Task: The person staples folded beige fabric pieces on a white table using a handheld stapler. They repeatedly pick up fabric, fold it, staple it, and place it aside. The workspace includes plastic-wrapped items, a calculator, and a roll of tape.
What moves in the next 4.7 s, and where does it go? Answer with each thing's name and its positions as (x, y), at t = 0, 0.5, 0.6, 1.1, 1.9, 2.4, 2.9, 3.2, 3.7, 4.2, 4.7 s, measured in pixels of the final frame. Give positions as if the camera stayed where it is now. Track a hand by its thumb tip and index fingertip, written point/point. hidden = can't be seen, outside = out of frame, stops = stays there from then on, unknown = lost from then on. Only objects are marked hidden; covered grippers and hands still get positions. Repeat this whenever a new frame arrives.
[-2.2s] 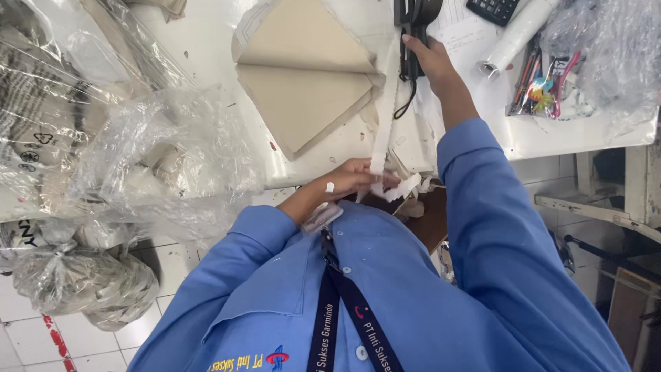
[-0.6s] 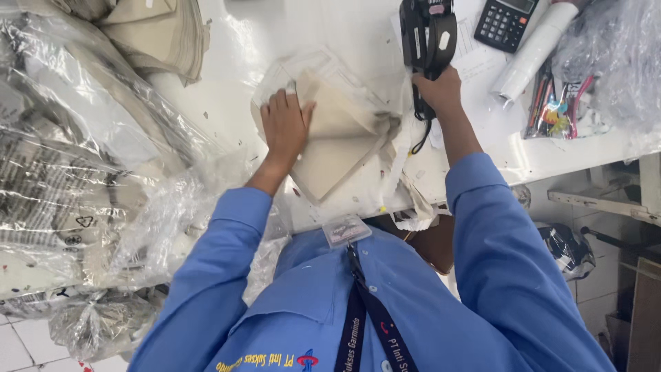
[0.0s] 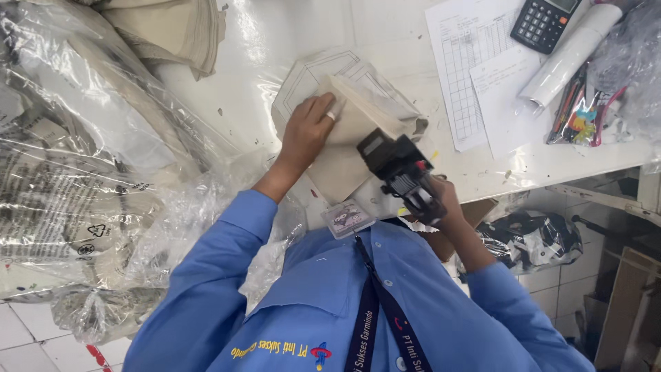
black handheld label gun: (401, 174) (394, 180) (387, 172) (391, 177) (394, 163) (398, 175) (396, 168) (399, 170) (397, 166) (397, 160) (394, 157)
left hand: (340, 115)/(332, 119) (349, 164)/(338, 160) (347, 126)/(338, 122) (349, 132)/(344, 126) (339, 129)/(329, 127) (347, 145)/(338, 143) (347, 152)/(337, 150) (348, 159)/(338, 158) (345, 161)/(331, 151) (348, 150)/(336, 137) (341, 132)/(325, 131)
right hand: (410, 205)/(414, 189) (415, 202)/(417, 191) (399, 200)/(409, 184) (409, 195)/(416, 183) (417, 188)/(420, 171) (417, 194)/(425, 182) (425, 202)/(427, 176) (420, 197)/(424, 181) (427, 197)/(427, 171) (433, 196)/(431, 170) (430, 187)/(424, 163)

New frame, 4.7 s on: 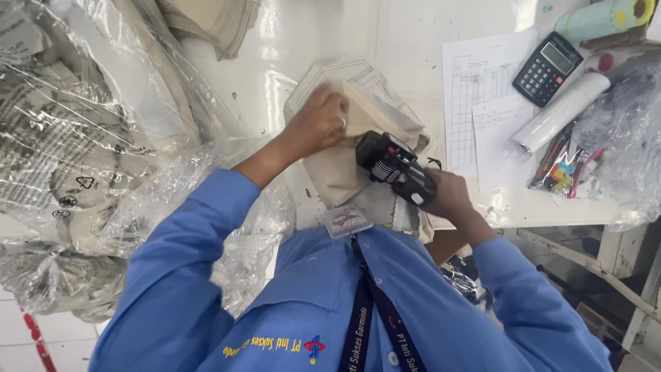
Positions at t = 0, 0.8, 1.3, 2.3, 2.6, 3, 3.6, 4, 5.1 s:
black handheld label gun: (396, 168) (392, 169) (469, 171) (457, 175) (396, 192) (400, 190) (393, 184) (404, 186) (404, 172)
beige fabric stack with printed pattern paper: (351, 126) (351, 128) (361, 147) (359, 150) (358, 142) stops
left hand: (352, 134)/(337, 131) (355, 141)/(346, 124) (363, 163)/(366, 138) (352, 160)/(346, 162) (351, 163)/(347, 159) (359, 164)/(350, 160) (352, 160)/(342, 156) (354, 183)/(345, 177) (352, 158)/(343, 155)
right hand: (422, 204)/(420, 181) (413, 207)/(414, 181) (449, 197)/(493, 186) (431, 217)/(449, 216) (401, 233)/(411, 218) (404, 222)/(411, 205) (408, 222)/(415, 208) (416, 219)/(419, 197) (423, 197)/(421, 178)

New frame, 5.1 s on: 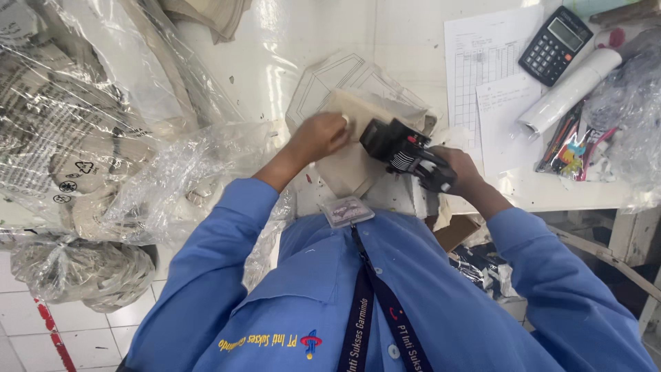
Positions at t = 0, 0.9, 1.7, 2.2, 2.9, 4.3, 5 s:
black handheld label gun: (407, 154) (409, 152) (413, 147) (418, 150) (414, 147) (385, 173) (369, 188)
beige fabric stack with printed pattern paper: (356, 120) (355, 122) (352, 119) (351, 118) (349, 115) (329, 130) (329, 130)
left hand: (353, 139)/(343, 137) (346, 128)/(338, 128) (345, 123)/(338, 125) (362, 166)/(353, 159) (356, 152)/(346, 151) (390, 213)/(368, 155) (377, 227)/(349, 190)
right hand: (427, 179)/(424, 161) (437, 189)/(434, 167) (442, 186)/(441, 163) (421, 188)/(425, 171) (418, 187)/(424, 173) (430, 216)/(426, 194) (441, 212)/(424, 248)

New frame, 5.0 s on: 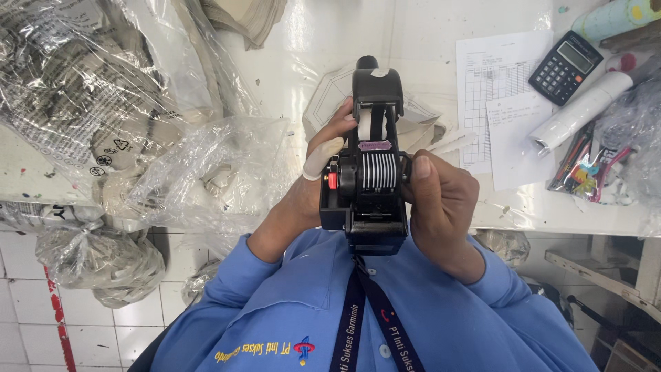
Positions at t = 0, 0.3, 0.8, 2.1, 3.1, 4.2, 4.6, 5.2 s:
black handheld label gun: (370, 160) (371, 162) (379, 162) (506, 115) stops
beige fabric stack with printed pattern paper: (330, 105) (330, 105) (330, 105) (369, 119) (376, 102) (362, 102) (366, 107) (365, 118)
beige fabric tie strip: hidden hidden hidden (420, 138) (420, 138) (420, 138) (407, 108) (331, 2)
left hand: (373, 190)/(347, 144) (373, 186)/(348, 146) (381, 200)/(363, 145) (345, 176)/(349, 146) (315, 131)/(332, 120) (362, 157)/(355, 130) (376, 171)/(393, 134) (391, 185)/(371, 160)
right hand: (428, 165)/(414, 207) (424, 179)/(404, 194) (424, 191)/(407, 179) (342, 178)/(366, 132) (437, 139)/(440, 66) (370, 128)/(380, 128) (403, 132)/(417, 121) (352, 100)/(341, 96)

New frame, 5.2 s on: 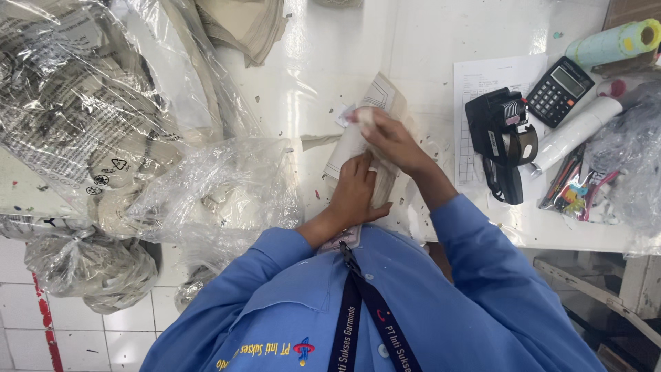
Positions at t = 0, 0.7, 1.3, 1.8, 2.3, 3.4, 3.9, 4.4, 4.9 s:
beige fabric stack with printed pattern paper: (366, 139) (365, 149) (352, 141) (356, 138) (355, 130) (359, 159) (356, 158) (347, 157) outside
beige fabric tie strip: (362, 119) (326, 132) (338, 135) (315, 148) (340, 133) (339, 172) (321, 172) (314, 177) (256, 31)
clear plastic bag: (212, 194) (212, 194) (212, 194) (212, 194) (212, 194) (212, 194) (212, 194) (212, 194) (191, 183)
left hand: (391, 207)/(372, 182) (295, 108)/(291, 109) (350, 138)/(353, 126) (326, 153)/(327, 147) (324, 96)/(326, 104) (333, 175)/(336, 170) (350, 161)/(354, 156) (301, 193)/(293, 192) (190, 194)/(189, 208)
right hand: (356, 132)/(345, 125) (361, 137)/(353, 133) (350, 121)/(344, 142) (346, 117)/(338, 142) (373, 158)/(382, 155) (352, 159)/(349, 163) (353, 167)/(357, 171) (339, 178)/(362, 160) (348, 11)/outside

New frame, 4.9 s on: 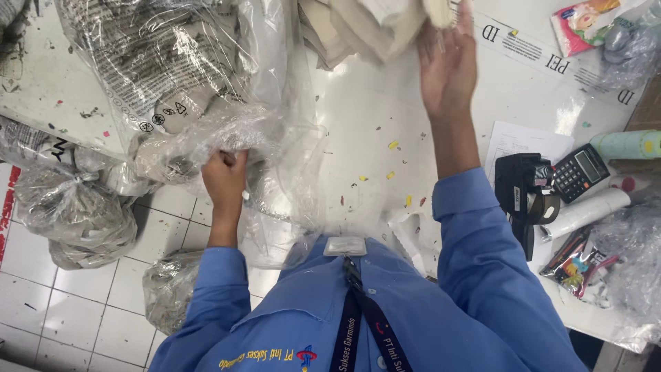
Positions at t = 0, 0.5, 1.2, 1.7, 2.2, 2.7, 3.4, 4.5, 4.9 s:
beige fabric stack with printed pattern paper: (390, 19) (333, 36) (333, 36) (333, 36) (333, 36) (333, 36) (333, 36) hidden hidden
clear plastic bag: (238, 150) (242, 137) (224, 160) (270, 143) stops
thick stack of narrow beige fabric pieces: hidden hidden (245, 278) (436, 243) (397, 168) (395, 158) (411, 151) (451, 210) (463, 221)
left hand: (242, 156)/(236, 169) (266, 125)/(266, 125) (234, 364)/(210, 299) (400, 240)/(398, 219) (404, 209)/(391, 190) (383, 157)/(349, 154) (443, 184)/(418, 170) (457, 247)/(447, 218) (424, 184)/(418, 172)
right hand: (459, 36)/(464, 9) (463, 133)/(454, 118) (314, 290)/(300, 253) (448, 277)/(477, 221) (405, 259)/(433, 216) (413, 217)/(445, 198) (472, 216)/(460, 183) (507, 232)/(538, 230) (524, 240)/(522, 231)

